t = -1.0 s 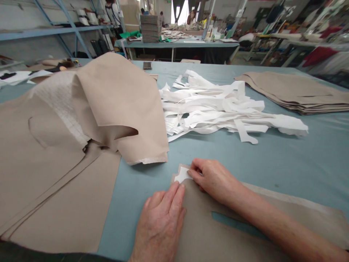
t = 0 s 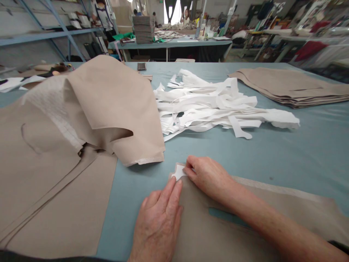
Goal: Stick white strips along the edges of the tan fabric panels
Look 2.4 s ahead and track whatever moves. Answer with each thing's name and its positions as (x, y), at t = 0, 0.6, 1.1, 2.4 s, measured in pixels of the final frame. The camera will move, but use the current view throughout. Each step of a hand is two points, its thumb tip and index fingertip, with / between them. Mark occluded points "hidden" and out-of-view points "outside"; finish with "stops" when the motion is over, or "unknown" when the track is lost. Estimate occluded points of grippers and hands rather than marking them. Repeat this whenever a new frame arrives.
white strip: (179, 172) (179, 172) (180, 171) (237, 184)
left hand: (174, 201)/(179, 182) (175, 204)/(181, 183) (172, 178)/(176, 173) (171, 178)/(178, 167)
right hand: (187, 168)/(189, 172) (187, 167)/(188, 171) (187, 167)/(187, 170) (236, 180)/(230, 175)

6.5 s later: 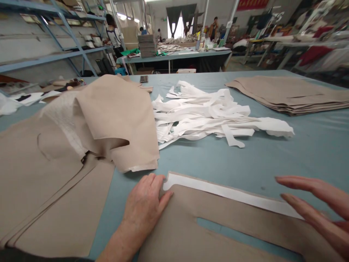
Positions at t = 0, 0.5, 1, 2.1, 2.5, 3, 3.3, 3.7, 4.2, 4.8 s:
white strip: (240, 196) (243, 198) (240, 201) (240, 204) (246, 206) (255, 206) (247, 203) (242, 201) (239, 200) (237, 199)
tan fabric panel with slot: (234, 244) (220, 245) (222, 247) (220, 249) stops
left hand: (166, 189)/(165, 181) (166, 194)/(163, 188) (165, 194)/(163, 189) (169, 189)/(173, 190) (171, 193)/(176, 194) (160, 190)/(163, 174) (157, 192)/(163, 170) (161, 189)/(171, 182) stops

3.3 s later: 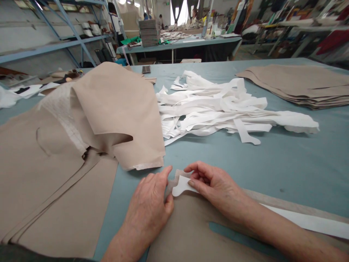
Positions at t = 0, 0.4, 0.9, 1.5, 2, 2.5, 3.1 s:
white strip: (273, 211) (265, 207) (260, 205) (257, 203) (253, 202) (254, 203) (257, 199)
left hand: (164, 191)/(171, 169) (168, 189)/(179, 182) (170, 190)/(181, 181) (168, 191)/(181, 181) (167, 191)/(182, 179) stops
right hand: (191, 180)/(184, 174) (190, 177)/(183, 172) (190, 177)/(181, 168) (190, 177)/(182, 169) (189, 178)/(181, 170) (188, 178)/(181, 172) (266, 200)/(248, 182)

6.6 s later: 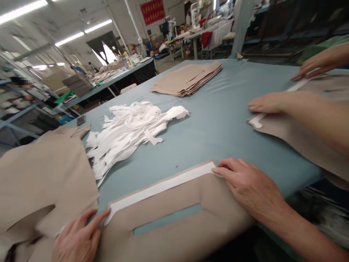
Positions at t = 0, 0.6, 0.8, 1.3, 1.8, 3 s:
white strip: (161, 187) (167, 184) (167, 183) (159, 187) (153, 192) (169, 184)
left hand: (96, 226)/(105, 213) (167, 225)/(163, 190) (159, 225)/(153, 193) (157, 223)/(153, 196) (153, 226)/(150, 198) (124, 241)/(119, 209)
right hand: (227, 174)/(213, 173) (223, 175)/(212, 171) (232, 166)/(221, 164) (168, 212)/(159, 194) (205, 200)/(198, 179) (210, 197)/(202, 177)

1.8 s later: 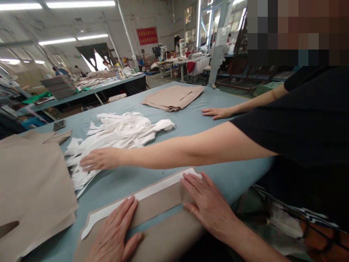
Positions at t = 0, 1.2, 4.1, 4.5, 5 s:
white strip: (141, 195) (155, 188) hidden hidden hidden
tan fabric panel with slot: (158, 234) (158, 234) (86, 43) (117, 108) (111, 122)
left hand: (138, 230)/(137, 201) (106, 251)/(102, 217) outside (83, 122)/(81, 120) (33, 200)/(30, 190)
right hand: (185, 199)/(180, 181) (190, 196)/(184, 180) outside (126, 96)/(126, 102) unknown

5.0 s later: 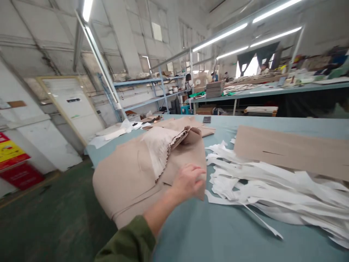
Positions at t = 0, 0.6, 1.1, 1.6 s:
tan fabric panel with slot: (134, 167) (128, 168) stops
left hand: (201, 181)/(204, 173) (145, 189)/(146, 179) (141, 194)/(143, 188) (143, 189)/(143, 186)

